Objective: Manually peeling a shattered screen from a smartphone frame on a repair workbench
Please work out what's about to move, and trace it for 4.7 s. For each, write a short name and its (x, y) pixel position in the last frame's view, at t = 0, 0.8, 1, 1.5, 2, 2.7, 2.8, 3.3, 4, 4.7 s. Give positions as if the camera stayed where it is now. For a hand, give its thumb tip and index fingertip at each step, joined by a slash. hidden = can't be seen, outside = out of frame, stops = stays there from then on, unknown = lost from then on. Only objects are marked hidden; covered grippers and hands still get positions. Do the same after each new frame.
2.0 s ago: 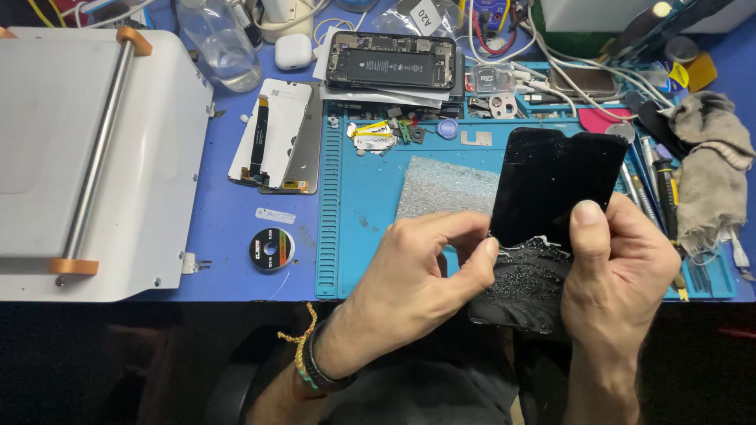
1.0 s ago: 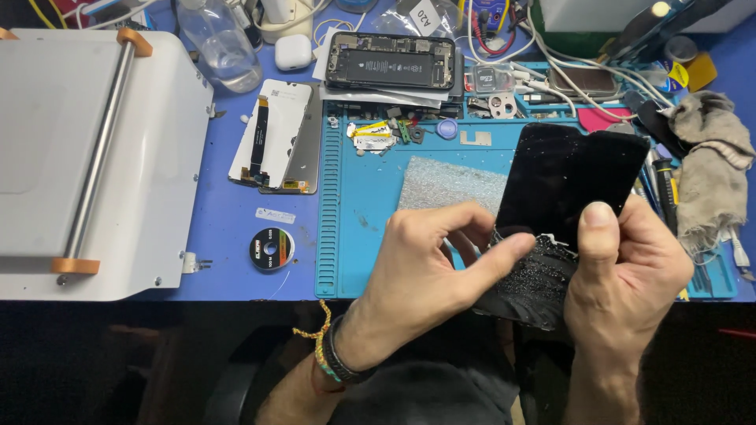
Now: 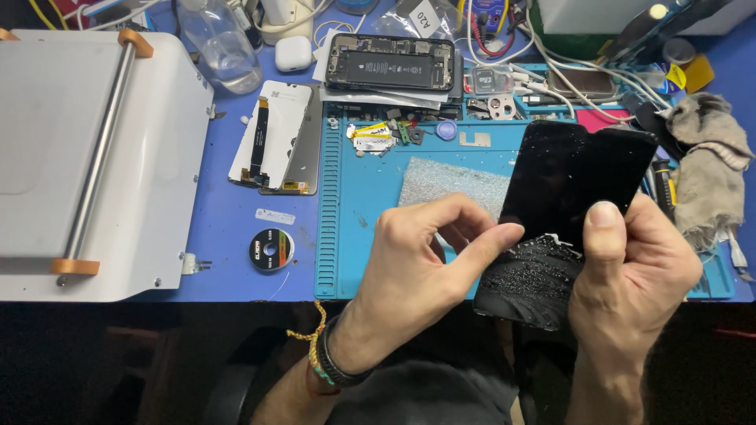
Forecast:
black smartphone screen panel with glue residue: (562, 222) (603, 220) (593, 219) (561, 230) (568, 220) (579, 219) (576, 225) (546, 224) (563, 197) (560, 186)
left hand: (520, 231)/(494, 250) (375, 401)/(372, 393) (302, 366)/(309, 350) (418, 295)/(432, 256) (515, 237)/(502, 248) (451, 350)/(451, 344) (411, 366)/(407, 383) (385, 330)/(392, 325) (519, 206)/(511, 217) (521, 192)/(499, 218)
right hand: (606, 206)/(590, 239) (652, 203)/(648, 252) (643, 202)/(646, 258) (607, 217)/(578, 205) (614, 207)/(615, 267) (625, 198)/(595, 205) (621, 206)/(613, 246) (590, 208)/(591, 258) (601, 171)/(620, 231) (602, 170)/(594, 219)

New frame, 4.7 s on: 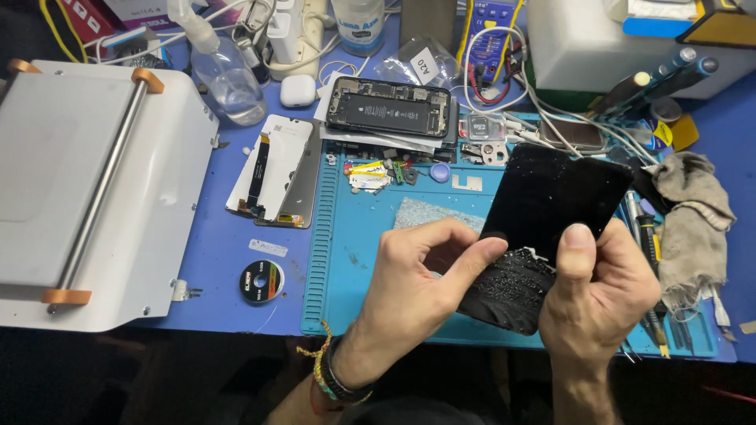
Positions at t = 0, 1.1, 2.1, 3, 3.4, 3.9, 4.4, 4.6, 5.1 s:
black smartphone screen panel with glue residue: (541, 241) (553, 249) (562, 246) (569, 245) (565, 254) (564, 254) (559, 254) (575, 251) (565, 253)
left hand: (503, 245)/(482, 269) (502, 257)/(496, 265) (517, 260)/(497, 264) (510, 276)/(532, 256) (536, 270)/(526, 276) (543, 264)/(510, 283) (535, 269)/(527, 271) (516, 286)/(529, 267) (525, 282)/(532, 274)
right hand: (582, 227)/(574, 272) (609, 241)/(584, 260) (547, 234)/(549, 251) (560, 229)/(575, 271) (564, 237)/(573, 276) (565, 236)/(575, 276) (565, 234)/(567, 266) (579, 229)/(576, 261) (571, 231)/(563, 248)

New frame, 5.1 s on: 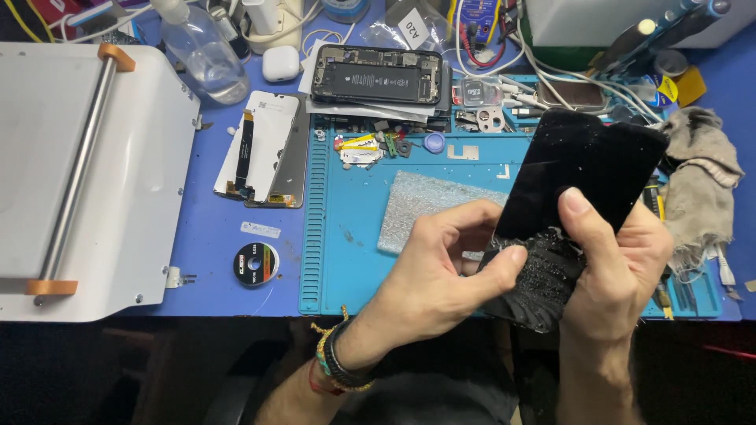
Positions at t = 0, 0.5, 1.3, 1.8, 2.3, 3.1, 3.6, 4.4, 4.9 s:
left hand: (524, 252)/(531, 243) (520, 251)/(527, 240) (538, 234)/(518, 251) (530, 242)/(533, 241) (514, 246)/(525, 234) (515, 252)/(523, 258) (524, 249)/(512, 271) (501, 261)/(465, 293) (515, 254)/(499, 268)
right hand: (571, 197)/(563, 215) (578, 194)/(570, 230) (567, 201)/(559, 227) (572, 197)/(574, 235) (561, 198)/(549, 214) (579, 193)/(576, 227) (582, 196)/(581, 229) (570, 197)/(564, 220) (574, 199)/(578, 237)

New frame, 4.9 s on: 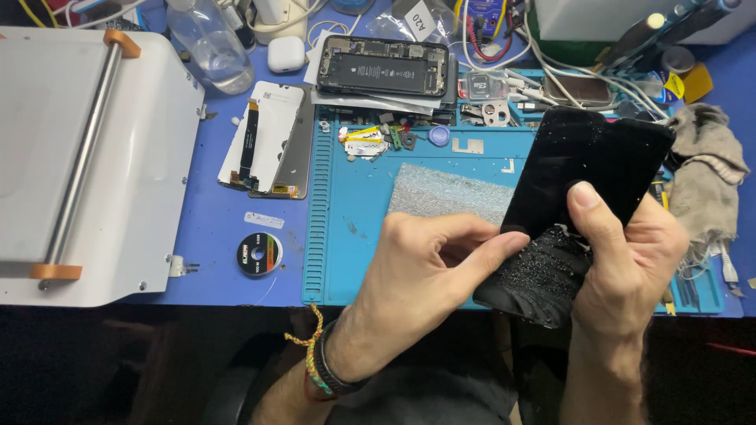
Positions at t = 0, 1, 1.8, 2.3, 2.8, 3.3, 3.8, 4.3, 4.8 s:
black smartphone screen panel with glue residue: (569, 217) (558, 226) (602, 218) (585, 219) (551, 213) (505, 216) (489, 207) (494, 206) (495, 210)
right hand: (582, 189)/(584, 228) (569, 193)/(563, 215) (622, 193)/(622, 235) (598, 195)/(598, 225) (571, 184)/(554, 166) (500, 219)/(503, 187) (510, 217)/(485, 163) (507, 222)/(494, 158) (495, 215)/(496, 161)

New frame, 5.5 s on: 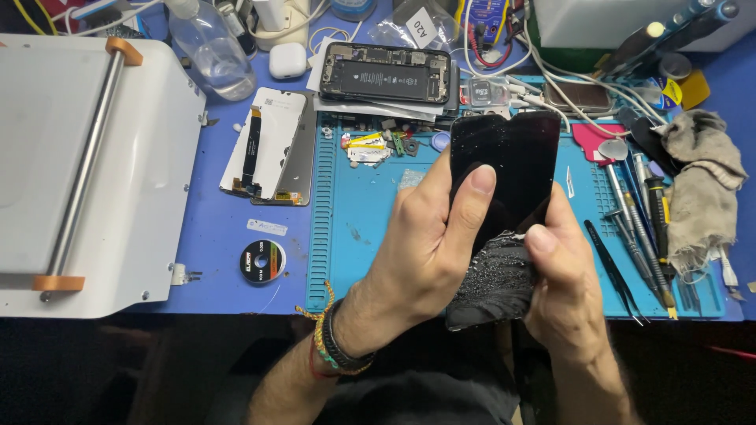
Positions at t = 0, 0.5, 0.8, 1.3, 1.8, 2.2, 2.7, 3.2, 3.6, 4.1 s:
black smartphone screen panel with glue residue: (497, 220) (495, 216) (495, 219) (498, 218) (493, 223) (489, 226) (494, 227) (489, 222) (484, 223) (481, 222)
left hand: (484, 175)/(505, 144) (481, 168)/(503, 139) (481, 165)/(507, 145) (485, 168)/(509, 145) (475, 171)/(500, 162) (475, 174)/(497, 167) (480, 175)/(506, 157) (476, 168)/(502, 157) (471, 166)/(499, 148) (467, 163)/(496, 137)
right hand: (522, 231)/(501, 171) (502, 224)/(496, 165) (515, 234)/(496, 178) (511, 244)/(499, 173) (521, 240)/(500, 193) (506, 238)/(485, 179) (515, 247)/(487, 180) (515, 240)/(481, 179) (516, 236)/(475, 188) (515, 234)/(474, 176)

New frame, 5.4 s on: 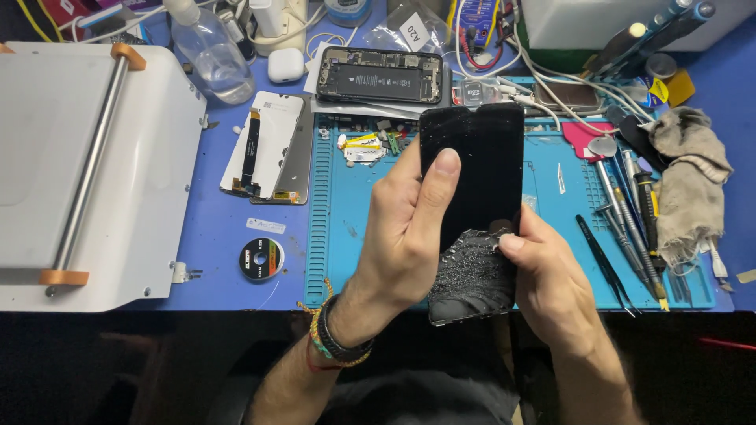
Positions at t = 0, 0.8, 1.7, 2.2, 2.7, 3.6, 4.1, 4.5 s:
left hand: (447, 156)/(475, 140) (446, 158)/(470, 152) (444, 158)/(467, 141) (448, 153)/(477, 134) (452, 152)/(483, 133) (451, 144)/(483, 126) (453, 147)/(485, 125) (451, 148)/(484, 133)
right hand: (508, 235)/(467, 200) (496, 235)/(468, 186) (497, 229)/(467, 207) (502, 227)/(459, 197) (494, 230)/(457, 192) (496, 218)/(458, 207) (501, 226)/(458, 223) (495, 243)/(459, 195)

